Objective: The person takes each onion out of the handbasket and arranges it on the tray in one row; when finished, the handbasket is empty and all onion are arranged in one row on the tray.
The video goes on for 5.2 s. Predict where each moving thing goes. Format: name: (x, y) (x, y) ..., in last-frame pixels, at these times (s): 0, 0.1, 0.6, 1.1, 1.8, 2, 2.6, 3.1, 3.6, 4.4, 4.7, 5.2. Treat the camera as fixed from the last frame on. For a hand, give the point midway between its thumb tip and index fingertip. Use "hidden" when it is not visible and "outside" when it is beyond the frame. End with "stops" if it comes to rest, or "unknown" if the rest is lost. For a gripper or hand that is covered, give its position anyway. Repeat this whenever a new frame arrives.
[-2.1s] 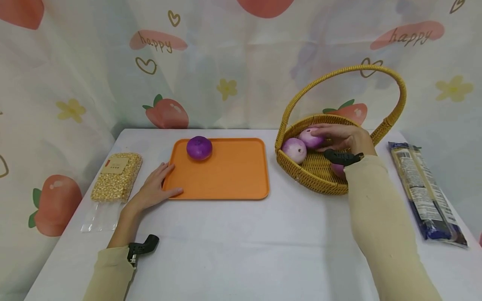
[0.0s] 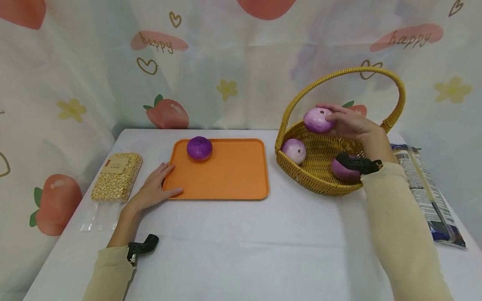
purple and white onion: (319, 120) (319, 121) (318, 119) (322, 124) (315, 138) (307, 145) (290, 156) (266, 162) (250, 159) (237, 149) stops
right hand: (325, 112) (325, 112) (325, 111) (332, 114) (328, 130) (320, 137) (299, 148) (275, 154) (256, 150) (244, 140) stops

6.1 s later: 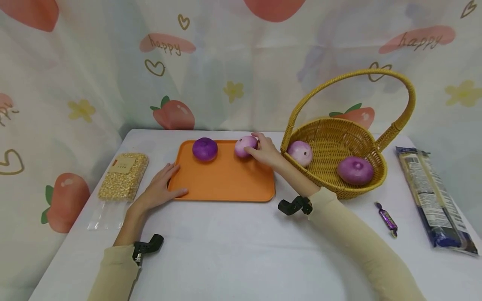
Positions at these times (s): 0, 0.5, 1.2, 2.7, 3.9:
right hand: (257, 141) (255, 146) (265, 158) (321, 145) (315, 141)

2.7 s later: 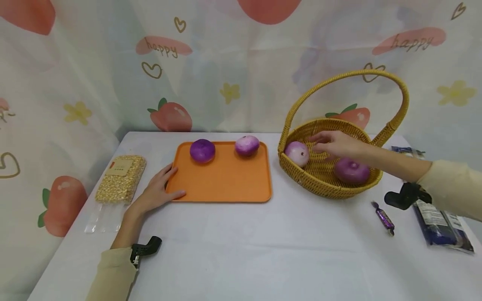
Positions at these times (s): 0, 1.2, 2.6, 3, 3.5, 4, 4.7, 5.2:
pale lilac onion: (297, 154) (297, 154) (297, 155) (298, 155) (299, 156) (301, 156) (311, 148) (312, 149)
right hand: (318, 145) (312, 141) (298, 147) (296, 148) (296, 149) (295, 150) (305, 144) (307, 145)

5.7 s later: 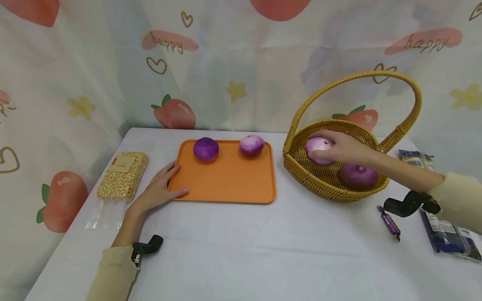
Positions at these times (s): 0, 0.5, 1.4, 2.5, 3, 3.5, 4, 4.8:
pale lilac onion: (321, 150) (322, 153) (316, 164) (289, 164) (268, 164) (246, 164) (224, 168) (210, 172)
right hand: (317, 146) (320, 148) (312, 159) (285, 160) (265, 159) (244, 161) (223, 166) (210, 170)

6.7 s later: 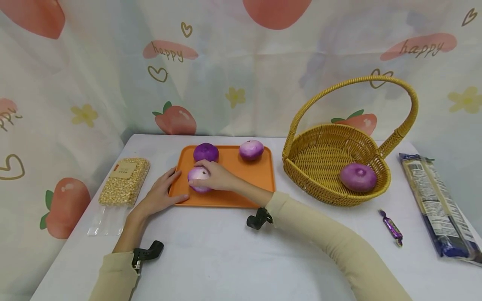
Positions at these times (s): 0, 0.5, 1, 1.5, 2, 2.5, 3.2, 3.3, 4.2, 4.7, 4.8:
right hand: (202, 173) (203, 178) (202, 179) (209, 174) (219, 172) (225, 170) (241, 177) (244, 177) (266, 176) (277, 176) (280, 175)

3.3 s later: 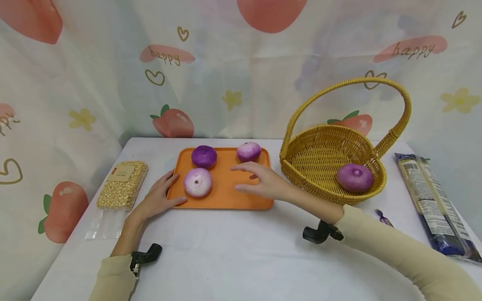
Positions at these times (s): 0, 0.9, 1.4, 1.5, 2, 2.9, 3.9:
right hand: (242, 178) (263, 177) (274, 177) (277, 176) (290, 170) (320, 165) (347, 161)

